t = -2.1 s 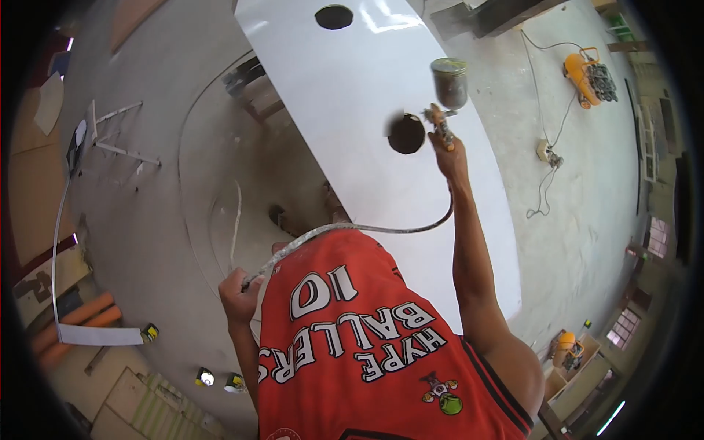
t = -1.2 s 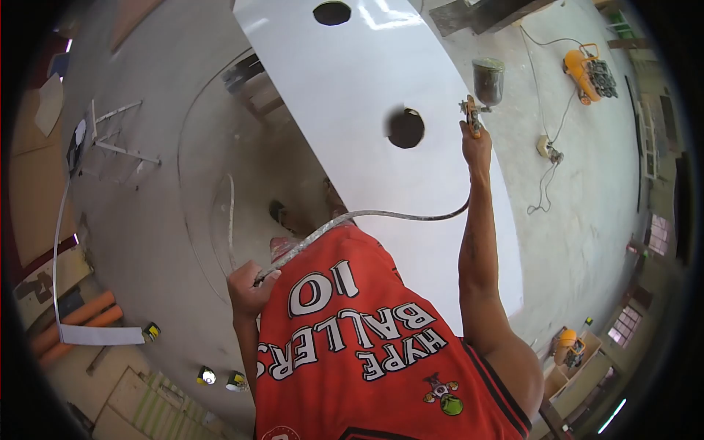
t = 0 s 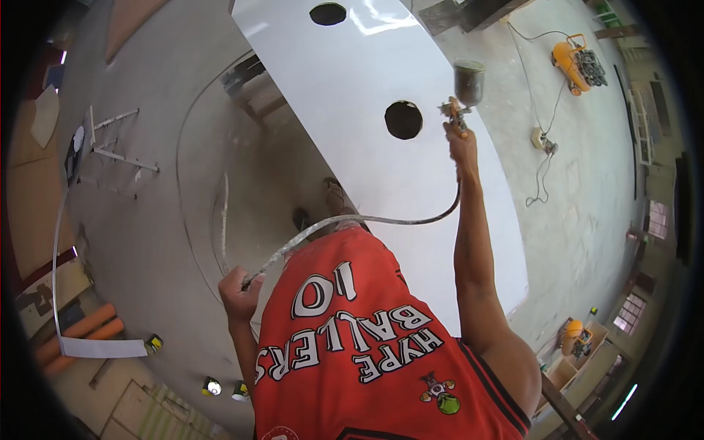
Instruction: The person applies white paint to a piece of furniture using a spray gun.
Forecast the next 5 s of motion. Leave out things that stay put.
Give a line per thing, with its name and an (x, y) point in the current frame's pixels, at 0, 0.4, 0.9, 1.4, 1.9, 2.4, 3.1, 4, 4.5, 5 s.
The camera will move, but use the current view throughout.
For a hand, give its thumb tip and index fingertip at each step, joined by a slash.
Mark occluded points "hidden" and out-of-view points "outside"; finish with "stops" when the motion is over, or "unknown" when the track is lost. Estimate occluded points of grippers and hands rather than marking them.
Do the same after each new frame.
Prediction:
orange spray gun with metal cup: (458, 110) (495, 108) (427, 186) (312, 316) (265, 368) (207, 404) (187, 386) (182, 404) (189, 408) (197, 404)
round paint-stained spray cup lid: (469, 66) (519, 73) (450, 131) (352, 327) (290, 387) (214, 422) (188, 398) (186, 434) (195, 439) (204, 438)
long grey air hose: (350, 218) (361, 199) (326, 225) (286, 222) (257, 239) (242, 316) (228, 348) (257, 387) stops
left hand: (259, 273)/(245, 284) (287, 267)/(267, 275) (222, 231)/(214, 243) (197, 223)/(194, 225) (220, 259)/(219, 250) (198, 343)/(201, 340) (193, 418)/(202, 423) (179, 428)/(188, 438) (188, 434)/outside (197, 433)/outside
right hand: (446, 126)/(448, 134) (482, 113)/(481, 122) (414, 209)/(412, 209) (290, 314)/(296, 310) (248, 360)/(256, 359) (207, 395)/(209, 394) (184, 382)/(185, 382) (180, 403)/(184, 403) (187, 407)/(192, 406) (194, 402)/(199, 402)

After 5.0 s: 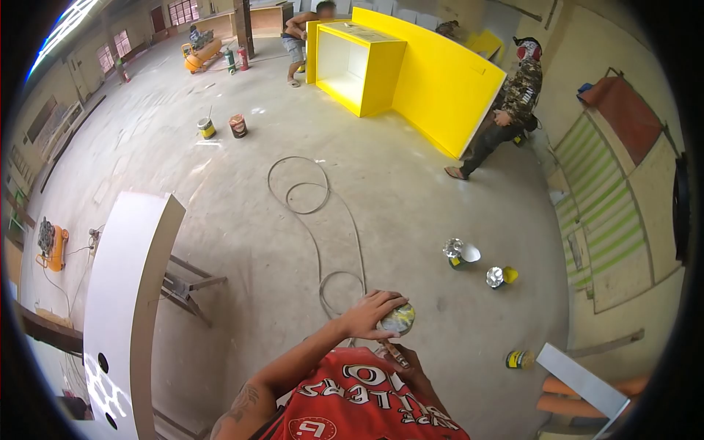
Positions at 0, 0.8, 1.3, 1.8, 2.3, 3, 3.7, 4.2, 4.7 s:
round paint-stained spray cup lid: (398, 317) (388, 319) (386, 322) (382, 321) stops
left hand: (396, 337)/(406, 299) (386, 339)/(394, 300) (385, 341)/(393, 303) (383, 341)/(389, 303) stops

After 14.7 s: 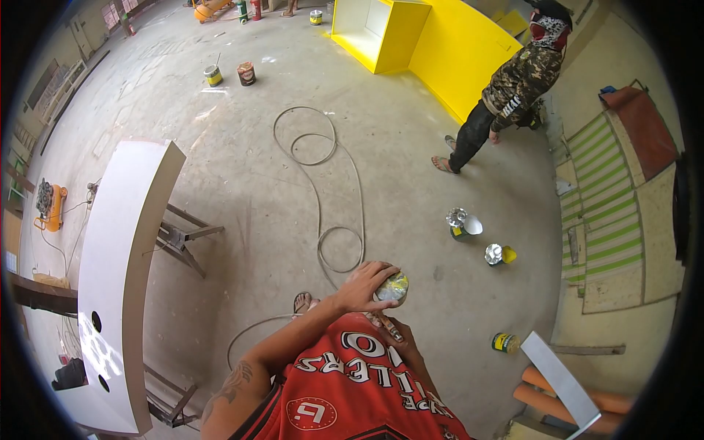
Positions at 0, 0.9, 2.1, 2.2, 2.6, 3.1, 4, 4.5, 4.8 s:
orange spray gun with metal cup: (385, 321) (383, 321) (389, 321) (388, 321) (386, 321) (386, 320) (386, 318) (388, 316) (394, 305)
round paint-stained spray cup lid: (391, 286) (387, 285) (397, 285) (396, 285) (395, 284) (393, 283) (393, 282) (404, 281) (407, 266)
left hand: (395, 304)/(398, 269) (391, 304)/(393, 268) (402, 300)/(401, 267) (401, 301)/(401, 267) (399, 301)/(398, 267) (399, 300)/(398, 266) (399, 298)/(397, 265) (407, 297)/(405, 264) (411, 278)/(408, 251)

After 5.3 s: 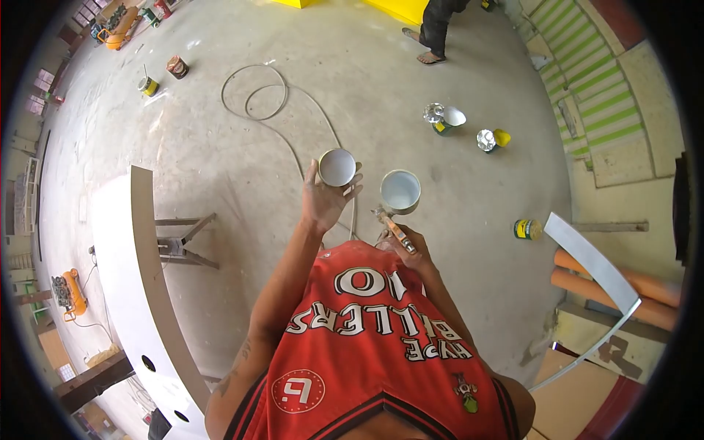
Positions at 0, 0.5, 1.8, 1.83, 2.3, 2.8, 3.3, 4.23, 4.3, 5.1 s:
orange spray gun with metal cup: (394, 220) (445, 192) (447, 122) (447, 124) (471, 139) (482, 138) (473, 129) (468, 129) (467, 130) (458, 139)
round paint-stained spray cup lid: (337, 167) (314, 200) (384, 190) (384, 190) (385, 187) stops
long grey air hose: (353, 214) (353, 195) (368, 165) (367, 165) (368, 176) (376, 175) (386, 172) (370, 171) (370, 171) (360, 171)
open can of white paint: (448, 120) (448, 120) (448, 120) (448, 120) (448, 120) (448, 120) (475, 119) (460, 126) (457, 127) (439, 142)
left hand: (315, 159)/(347, 156) (301, 200)/(315, 193) (387, 185)/(381, 188) (387, 186)/(380, 188) (390, 174)/(380, 170) (439, 136)/(436, 136) (442, 111)/(439, 112) (420, 122)/(421, 122) (418, 124)/(419, 124) (400, 143)/(399, 142)
right hand: (391, 238)/(390, 227) (436, 203)/(437, 196) (444, 134)/(442, 134) (445, 136)/(442, 135) (464, 147)/(464, 147) (477, 143)/(475, 145) (470, 137)/(468, 138) (465, 137)/(463, 140) (465, 138)/(463, 140) (458, 147)/(456, 148)

